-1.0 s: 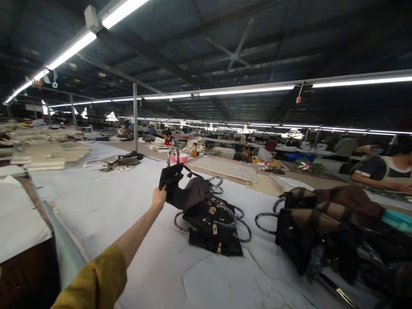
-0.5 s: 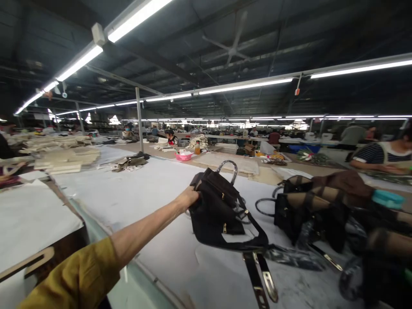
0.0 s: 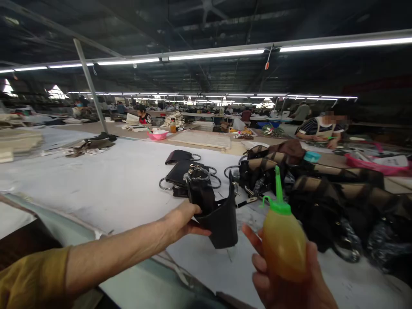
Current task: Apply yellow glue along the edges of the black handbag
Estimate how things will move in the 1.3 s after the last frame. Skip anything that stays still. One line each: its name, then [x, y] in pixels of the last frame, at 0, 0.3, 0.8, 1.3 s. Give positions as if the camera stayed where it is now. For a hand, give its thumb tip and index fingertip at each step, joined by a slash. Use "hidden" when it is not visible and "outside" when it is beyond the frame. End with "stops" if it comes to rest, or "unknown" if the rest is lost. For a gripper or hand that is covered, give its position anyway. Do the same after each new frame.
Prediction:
black handbag with tan interior: [214, 213] [198, 235] [206, 230] [215, 240]
yellow glue bottle with green nozzle: [283, 240] [247, 223] [250, 226] [279, 228]
left hand: [202, 215]/[206, 205] [198, 236]/[204, 230] [210, 234]/[206, 200] [229, 230]/[228, 230]
right hand: [306, 240]/[267, 226] [263, 220]/[234, 210] [268, 221]/[235, 214] [301, 225]/[264, 214]

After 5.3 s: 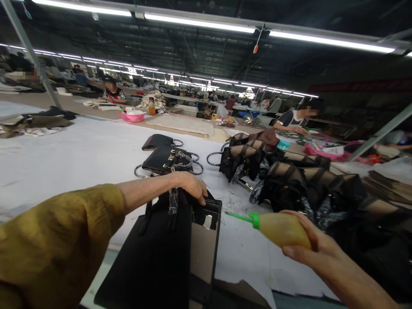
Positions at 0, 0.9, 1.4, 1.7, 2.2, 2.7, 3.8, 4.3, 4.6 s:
black handbag with tan interior: [169, 253] [170, 251] [170, 254] [171, 253] [171, 255] [170, 256] [174, 247] stops
yellow glue bottle with green nozzle: hidden [275, 218] [273, 220] [267, 216] [263, 215] [259, 228] [260, 231] [257, 247] [257, 261]

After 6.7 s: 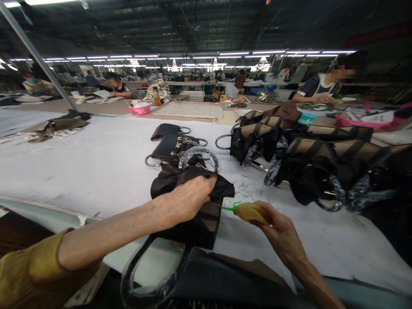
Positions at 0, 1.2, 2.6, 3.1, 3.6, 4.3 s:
black handbag with tan interior: [192, 210] [190, 223] [189, 233] stops
yellow glue bottle with green nozzle: [251, 213] [249, 218] [255, 227] [258, 244] [266, 264] [264, 262]
left hand: [207, 200]/[212, 188] [198, 211]/[209, 208] [196, 224]/[208, 223] [197, 225]/[210, 219] [199, 220]/[211, 217] [201, 217]/[206, 215]
right hand: [252, 216]/[252, 205] [251, 224]/[250, 207] [254, 229]/[252, 223] [258, 247]/[255, 241] [266, 269]/[261, 260] [262, 268]/[260, 256]

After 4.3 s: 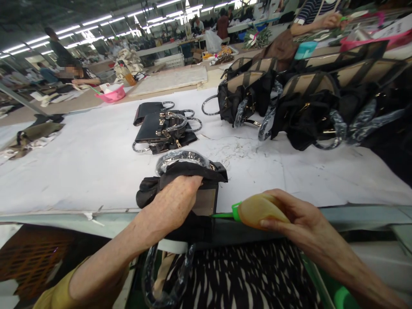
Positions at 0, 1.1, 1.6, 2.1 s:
yellow glue bottle with green nozzle: [260, 212] [271, 224] [276, 234] [264, 222]
right hand: [258, 218]/[256, 208] [271, 218]/[264, 218] [274, 229]/[263, 222] [263, 226]/[262, 218]

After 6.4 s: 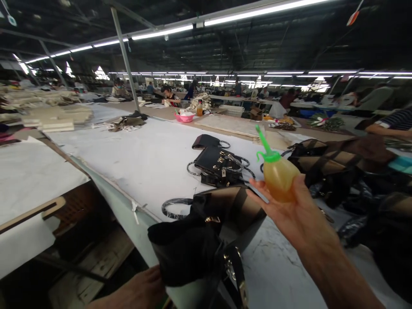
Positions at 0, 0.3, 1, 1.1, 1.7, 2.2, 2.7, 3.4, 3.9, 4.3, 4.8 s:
yellow glue bottle with green nozzle: [281, 178] [280, 177] [318, 181] [320, 183] [307, 181] [305, 183] stops
right hand: [299, 170]/[275, 167] [300, 171]/[275, 168] [336, 174]/[312, 172] [342, 176]/[315, 174] [324, 175]/[303, 171] [318, 175]/[302, 172] stops

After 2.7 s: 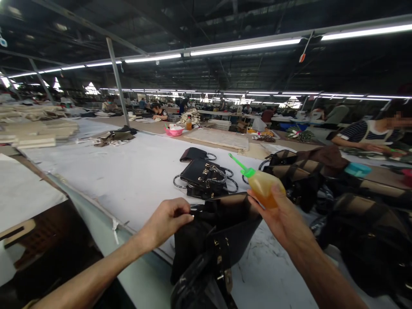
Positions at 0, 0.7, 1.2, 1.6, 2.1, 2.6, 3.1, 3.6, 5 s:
black handbag with tan interior: [214, 240] [209, 243] [212, 242] [213, 243] [214, 244] [213, 245] [231, 226] [234, 255] [224, 251]
yellow glue bottle with green nozzle: [266, 189] [263, 189] [265, 189] [264, 190] [264, 191] [263, 190] [293, 188] [304, 221] [380, 278]
left hand: [193, 216]/[188, 223] [222, 228]/[223, 231] [210, 224]/[205, 226] [212, 212]/[208, 192] [215, 220]/[199, 204] [195, 216]/[201, 210] [217, 189]/[225, 185] [239, 213]/[244, 209] [250, 213]/[245, 206]
right hand: [273, 182]/[263, 179] [271, 182]/[263, 180] [271, 184]/[263, 180] [271, 182]/[262, 178] [271, 184]/[263, 179] [271, 184]/[263, 180] [312, 179]/[290, 172] [321, 212]/[300, 204] [393, 288]/[361, 258]

